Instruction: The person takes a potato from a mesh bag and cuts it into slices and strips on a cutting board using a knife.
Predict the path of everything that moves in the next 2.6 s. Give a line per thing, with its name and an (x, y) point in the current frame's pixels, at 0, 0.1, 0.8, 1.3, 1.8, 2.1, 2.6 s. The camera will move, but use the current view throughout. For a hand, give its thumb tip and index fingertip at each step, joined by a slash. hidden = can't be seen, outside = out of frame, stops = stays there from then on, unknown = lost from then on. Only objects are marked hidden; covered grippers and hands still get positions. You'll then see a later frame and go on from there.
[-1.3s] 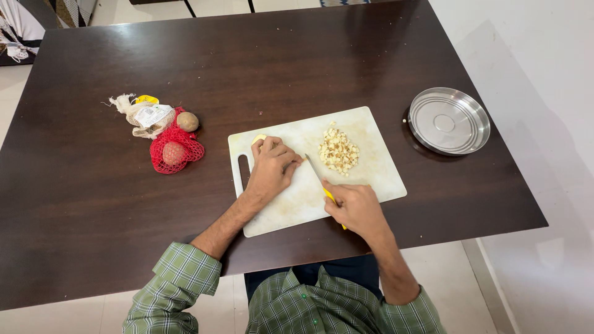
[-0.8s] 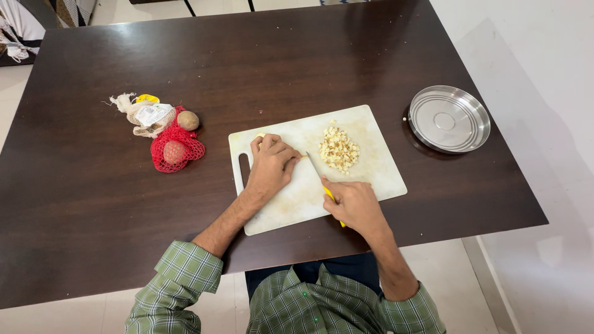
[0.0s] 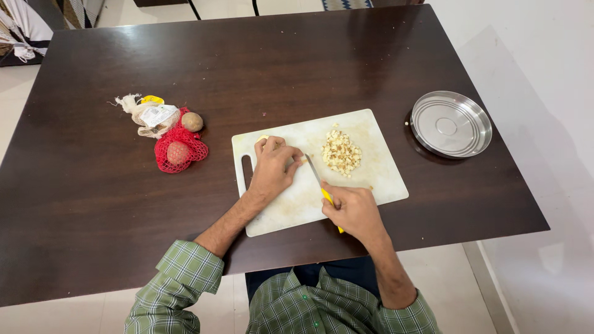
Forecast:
left hand: (300, 164)/(300, 159) (297, 164)/(300, 154) (298, 163)/(299, 147) (296, 163)/(296, 143) (296, 164)/(294, 135) stops
right hand: (325, 202)/(322, 183) (323, 201)/(321, 182) (318, 196)/(315, 177) (319, 200)/(316, 180) stops

